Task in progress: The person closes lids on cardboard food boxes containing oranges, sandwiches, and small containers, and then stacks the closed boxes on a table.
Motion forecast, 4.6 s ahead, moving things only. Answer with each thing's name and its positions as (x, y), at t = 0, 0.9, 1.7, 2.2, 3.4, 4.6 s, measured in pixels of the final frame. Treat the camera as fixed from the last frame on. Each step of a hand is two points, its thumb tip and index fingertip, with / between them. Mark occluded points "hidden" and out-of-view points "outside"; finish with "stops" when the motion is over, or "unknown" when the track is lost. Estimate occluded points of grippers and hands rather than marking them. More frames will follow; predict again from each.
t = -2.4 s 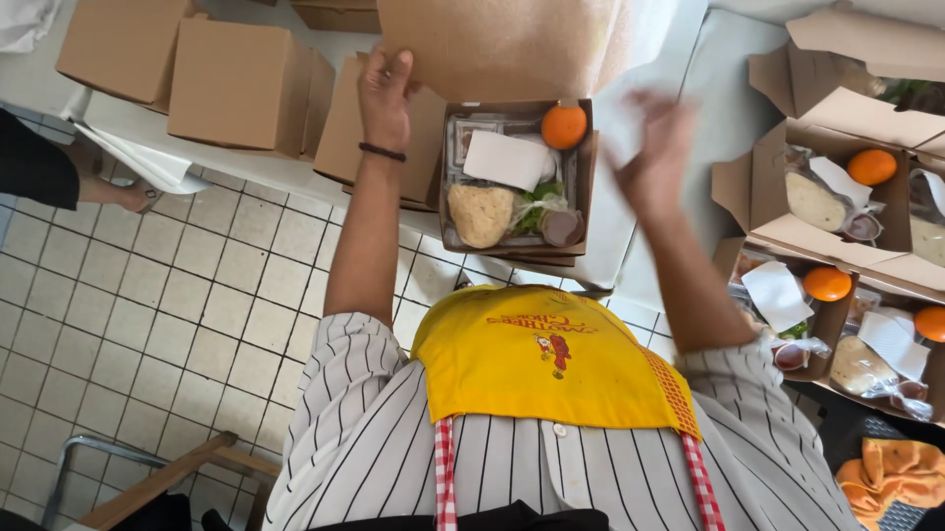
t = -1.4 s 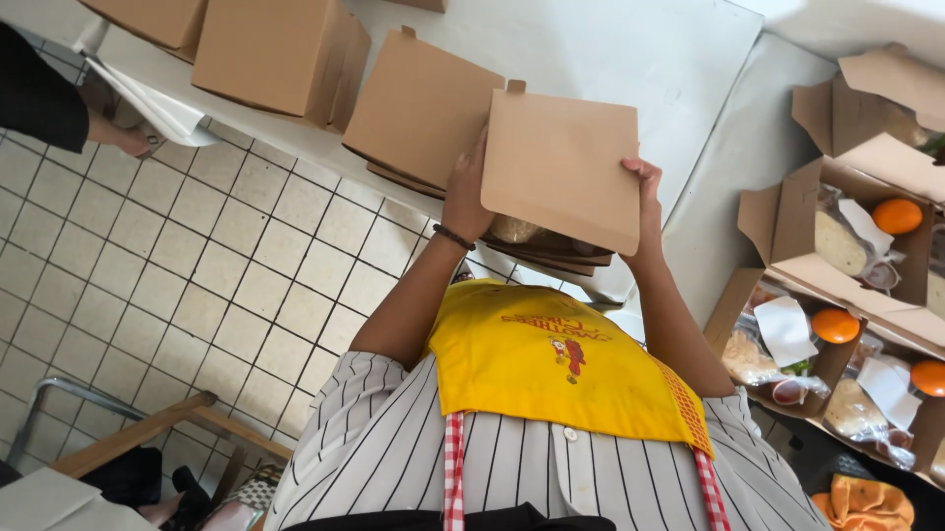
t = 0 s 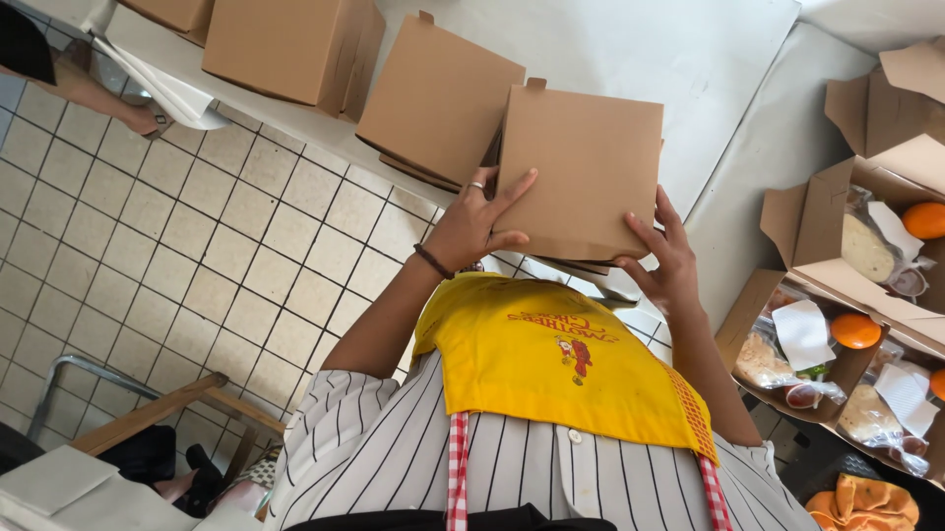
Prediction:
brown cardboard food box: (579, 174) (572, 167) (423, 63) (429, 65) (431, 68) (418, 71)
left hand: (531, 243)/(532, 175) (503, 202)/(489, 154) (400, 111)/(350, 52) (476, 184)/(504, 144) (440, 176)/(472, 126) (591, 175)/(608, 163)
right hand: (610, 257)/(625, 213) (632, 205)/(647, 177) (466, 180)/(488, 125) (607, 215)/(604, 198) (471, 180)/(478, 153) (703, 180)/(707, 171)

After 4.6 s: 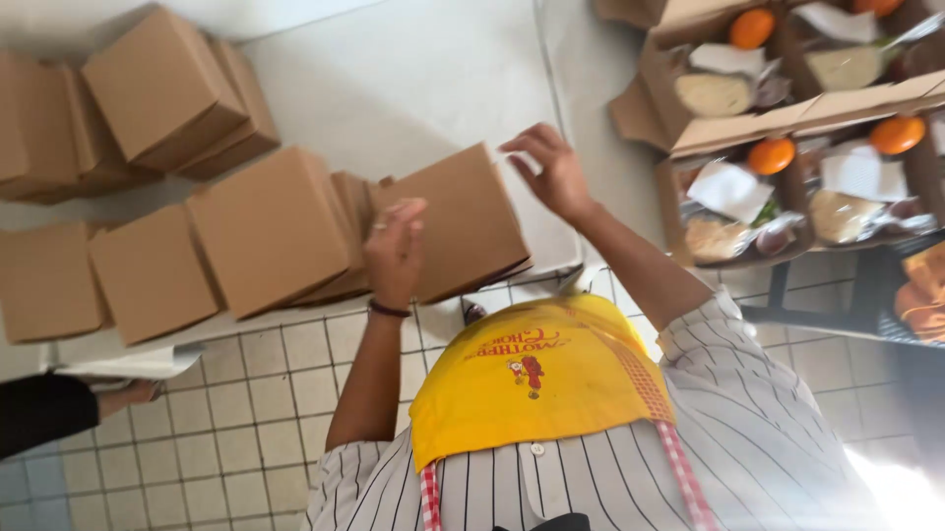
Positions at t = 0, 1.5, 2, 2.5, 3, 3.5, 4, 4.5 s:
left hand: (419, 223)/(426, 204) (439, 114)/(438, 122) (426, 117)/(415, 66) (439, 116)/(428, 78) (425, 100)/(438, 65) (456, 129)/(454, 88) (452, 132)/(453, 90) (560, 95)/(540, 97)
right hand: (512, 158)/(506, 152) outside (540, 43)/outside (527, 57)/(523, 2) (525, 103)/(523, 46) (522, 91)/(507, 68) (526, 94)/(527, 90) (615, 86)/(611, 75)

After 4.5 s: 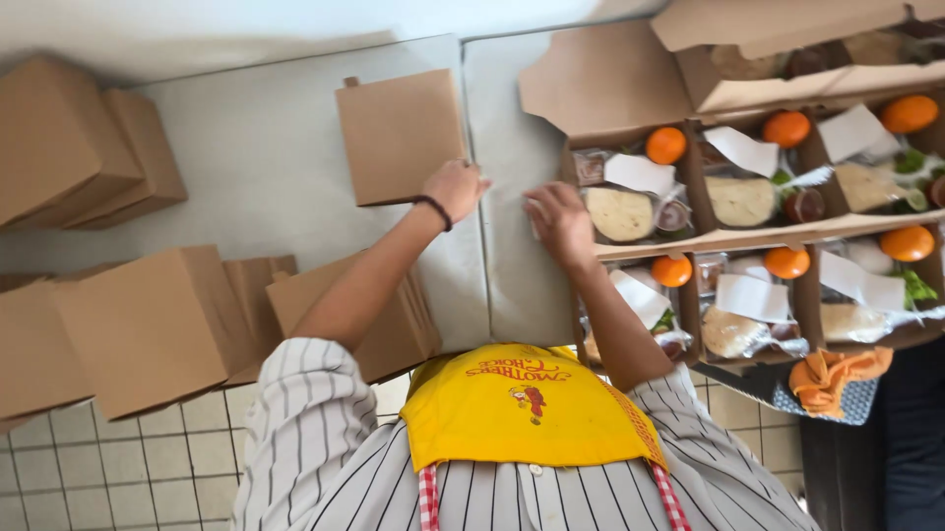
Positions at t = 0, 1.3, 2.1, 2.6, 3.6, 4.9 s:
brown cardboard food box: (402, 137) (409, 172) stops
brown cardboard food box: (635, 189) (349, 364) (333, 360) (325, 364) (315, 372) (334, 370)
brown cardboard food box: (645, 307) (645, 307) (645, 307) (645, 307) (645, 307) (619, 316)
left hand: (489, 184)/(472, 179) (250, 314)/(252, 322) (311, 396)/(256, 370) (297, 394)/(253, 371) (308, 442)/(306, 413) (555, 253)/(550, 245)
right hand: (531, 206)/(527, 197) (399, 427)/(380, 427) (381, 379)/(374, 316) (385, 371)/(372, 339) (391, 408)/(381, 397) (712, 303)/(706, 301)

